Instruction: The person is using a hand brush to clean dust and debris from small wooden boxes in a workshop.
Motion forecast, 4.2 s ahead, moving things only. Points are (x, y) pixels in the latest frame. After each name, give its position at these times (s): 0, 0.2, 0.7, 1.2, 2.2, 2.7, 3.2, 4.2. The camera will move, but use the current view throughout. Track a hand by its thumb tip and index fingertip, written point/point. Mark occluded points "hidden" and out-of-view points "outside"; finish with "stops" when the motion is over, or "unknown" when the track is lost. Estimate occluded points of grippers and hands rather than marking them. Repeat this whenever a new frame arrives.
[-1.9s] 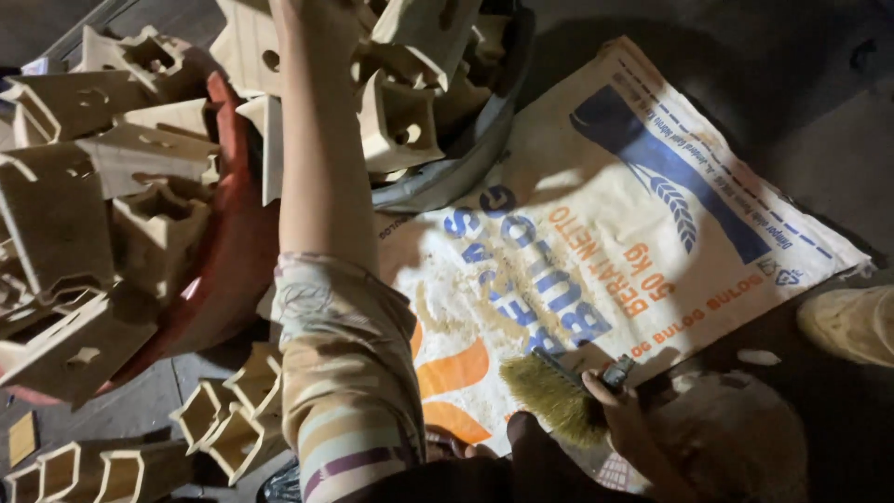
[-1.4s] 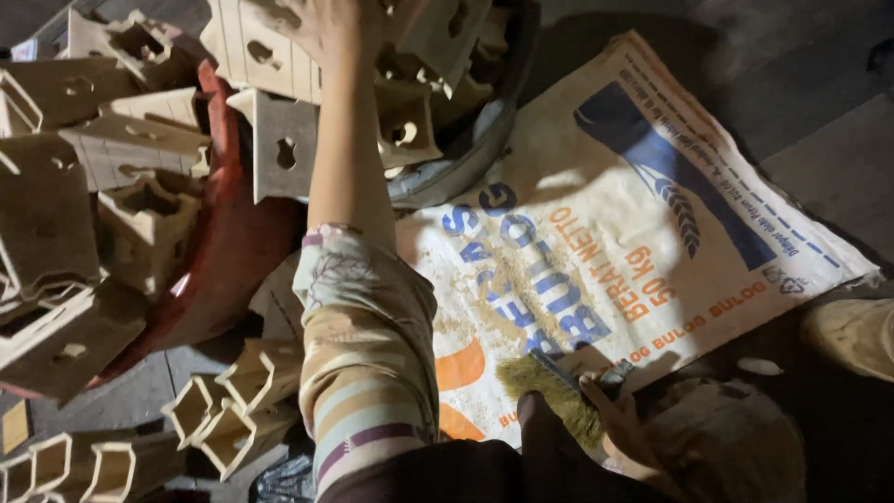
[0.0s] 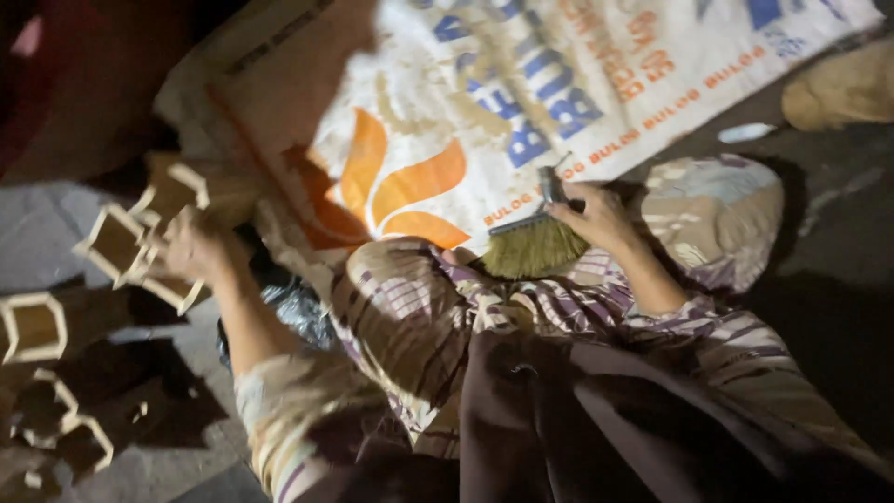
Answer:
hand brush with straw bristles: (535, 238) (417, 285) stops
wooden box with keyhole cutouts: (196, 193) (152, 238) (337, 207) (380, 190) (376, 187) (386, 191) (374, 185) (395, 183)
thin metal scraping tool: hidden hidden hidden (440, 178) (403, 169) (429, 193) (406, 170) (367, 193)
left hand: (200, 202)/(204, 207) (175, 249)/(183, 251) (306, 234)/(320, 240) (358, 200)/(368, 211) (355, 202)/(379, 211) (364, 204)/(381, 207) (356, 199)/(375, 204) (336, 206)/(378, 200)
right hand: (554, 206)/(571, 189) (589, 162)/(587, 147) (548, 189)/(549, 187) (443, 179)/(438, 176) (411, 172)/(404, 167) (440, 197)/(430, 193) (417, 175)/(407, 170) (379, 197)/(368, 193)

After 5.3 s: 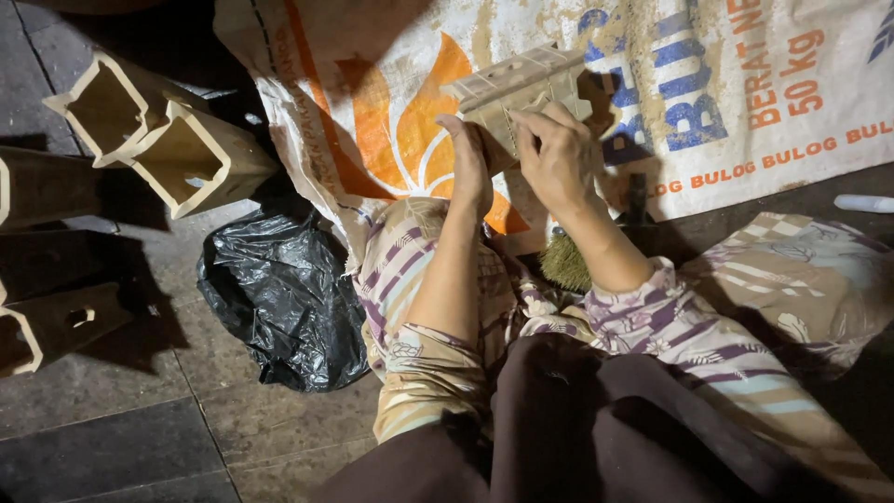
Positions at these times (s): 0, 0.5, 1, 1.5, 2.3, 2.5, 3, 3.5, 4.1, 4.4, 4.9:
thin metal scraping tool: (507, 113) (501, 116) (494, 119) (493, 118) (491, 115) (492, 116) (537, 101) (579, 86) (580, 111) (580, 122) (574, 84)
left hand: (438, 120)/(486, 129) (423, 110)/(478, 136) (428, 116)/(483, 137) (435, 112)/(486, 138) (431, 118)/(493, 137) (433, 115)/(488, 141) (505, 124)/(494, 119) (508, 117)/(496, 112) stops
right hand: (522, 125)/(509, 114) (525, 151)/(522, 151) (507, 133)/(494, 124) (507, 137)/(496, 131) (506, 127)/(492, 122) (504, 126)/(491, 120) (533, 181)/(523, 185) (594, 97)/(587, 91) (591, 92)/(579, 101) (590, 132)/(583, 127) (581, 90)/(579, 81)

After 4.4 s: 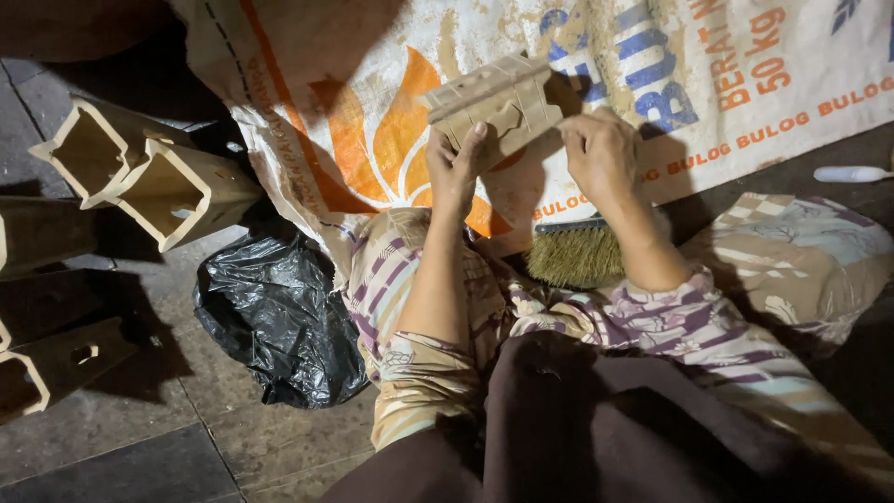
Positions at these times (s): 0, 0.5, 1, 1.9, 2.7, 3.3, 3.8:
thin metal scraping tool: (557, 127) (545, 92) (542, 88) (536, 80) (548, 88) (555, 94) (539, 82)
right hand: (569, 136)/(561, 132) (553, 97)/(549, 89) (565, 138)/(561, 139) (543, 100)/(539, 85) (534, 109)/(525, 110) (566, 105)/(559, 102) (547, 90)/(541, 84)

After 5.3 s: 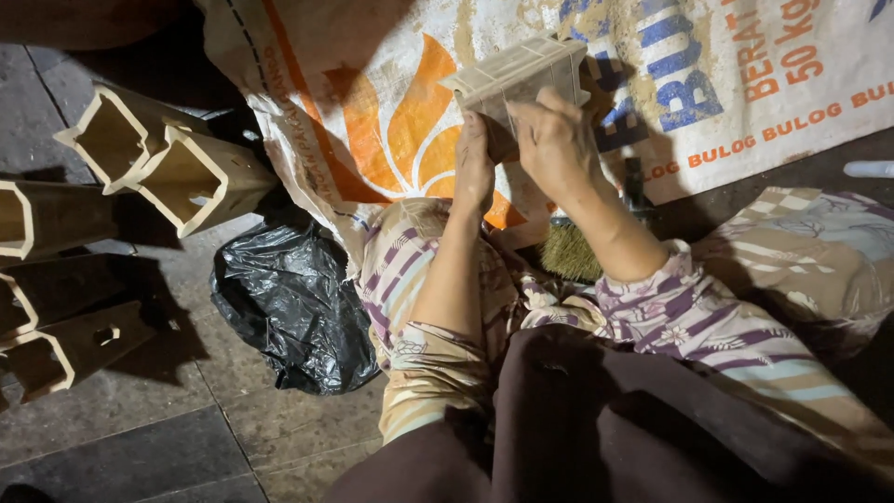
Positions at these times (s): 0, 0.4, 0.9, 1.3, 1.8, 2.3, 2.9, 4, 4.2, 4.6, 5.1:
wooden box with keyhole cutouts: (517, 91) (525, 93) (529, 89) (530, 87) (520, 92) (521, 97) (524, 96) (527, 96) (536, 104) (542, 113) (538, 112)
thin metal scraping tool: hidden hidden (497, 107) (500, 106) (504, 105) (509, 104) hidden hidden (575, 182) (565, 130) (530, 105)
left hand: (471, 115)/(501, 138) (457, 117)/(498, 140) (452, 131)/(489, 100) (458, 126)/(498, 97) (436, 117)/(470, 89) (445, 133)/(470, 95) (439, 141)/(468, 104) (449, 121)/(478, 118) (486, 137)/(497, 128) (517, 148)/(496, 106) (463, 120)/(492, 106)
right hand: (518, 115)/(506, 108) (542, 184)/(545, 186) (513, 122)/(503, 113) (513, 123)/(498, 116) (547, 172)/(538, 176) (522, 117)/(513, 109) (544, 199)/(541, 201) (553, 208)/(552, 212) (588, 188)/(582, 188) (577, 139)/(570, 132) (544, 112)/(536, 107)

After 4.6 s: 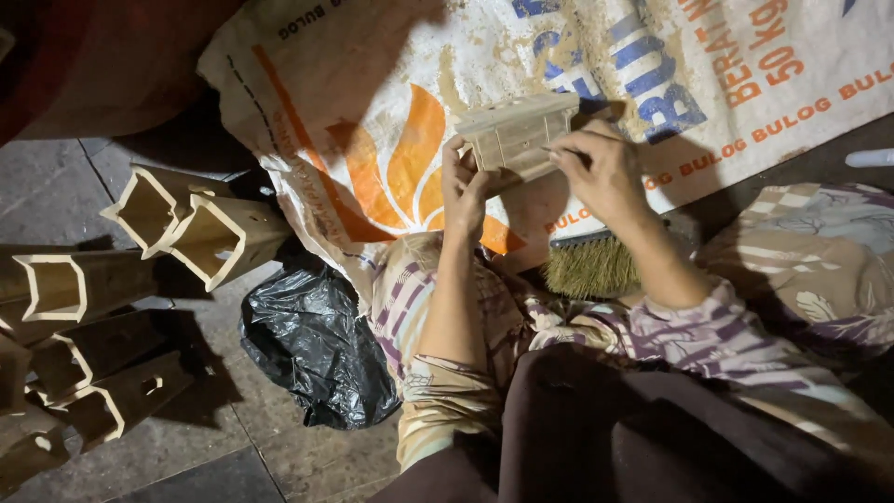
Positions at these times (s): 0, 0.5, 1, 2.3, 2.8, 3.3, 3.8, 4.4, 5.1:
thin metal scraping tool: (546, 149) (507, 131) (501, 128) (484, 135) (481, 133) (477, 132) (509, 123) (544, 112) (539, 116)
left hand: (498, 172)/(475, 135) (444, 152)/(473, 135) (438, 160)/(474, 132) (437, 159)/(475, 127) (423, 163)/(466, 130) (425, 168)/(471, 127) (437, 159)/(466, 130) (494, 156)/(460, 134) (498, 156)/(465, 131)
right hand: (558, 156)/(551, 151) (520, 136)/(512, 132) (514, 133)/(508, 128) (496, 139)/(487, 136) (502, 183)/(500, 189) (490, 138)/(482, 135) (496, 173)/(498, 182) (553, 120)/(547, 116) (547, 116)/(539, 113)

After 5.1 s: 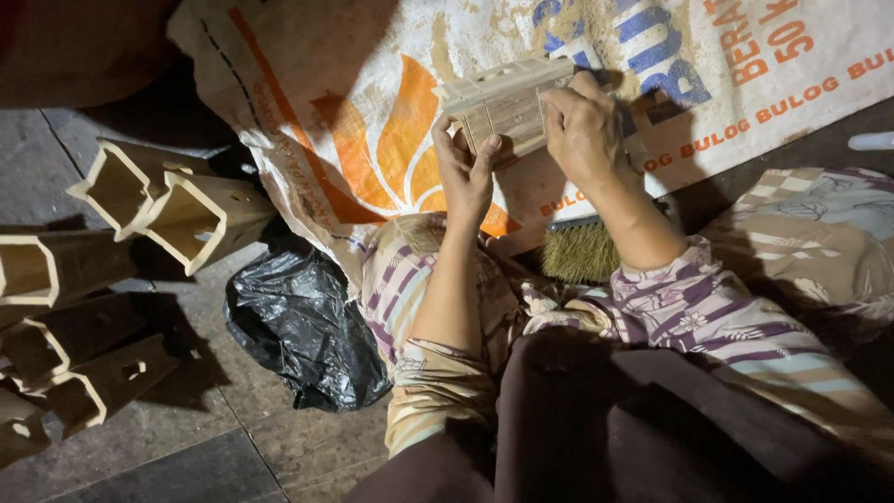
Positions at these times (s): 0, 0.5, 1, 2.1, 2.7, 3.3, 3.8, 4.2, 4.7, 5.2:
wooden box with keyhole cutouts: (507, 110) (504, 108) (508, 110) (508, 112) (508, 109) (512, 106) (519, 131) (491, 106) stops
thin metal scraping tool: (539, 94) (551, 91) (562, 88) hidden (539, 91) (547, 135) (552, 110) (556, 85) (525, 81) (531, 108)
left hand: (497, 136)/(461, 109) (492, 133)/(456, 113) (493, 138)/(458, 112) (493, 133)/(455, 112) (496, 137)/(460, 114) (496, 139)/(464, 114) (457, 138)/(493, 113) (438, 130)/(473, 131) (444, 129)/(478, 134) (456, 126)/(479, 134)
right hand: (548, 94)/(539, 91) (556, 169)/(551, 173) (574, 93)/(569, 91) (573, 146)/(576, 150) (552, 99)/(546, 96) (564, 139)/(563, 154) (600, 103)/(591, 107) (568, 98)/(564, 85) (539, 90)/(529, 80) (544, 114)/(531, 106)

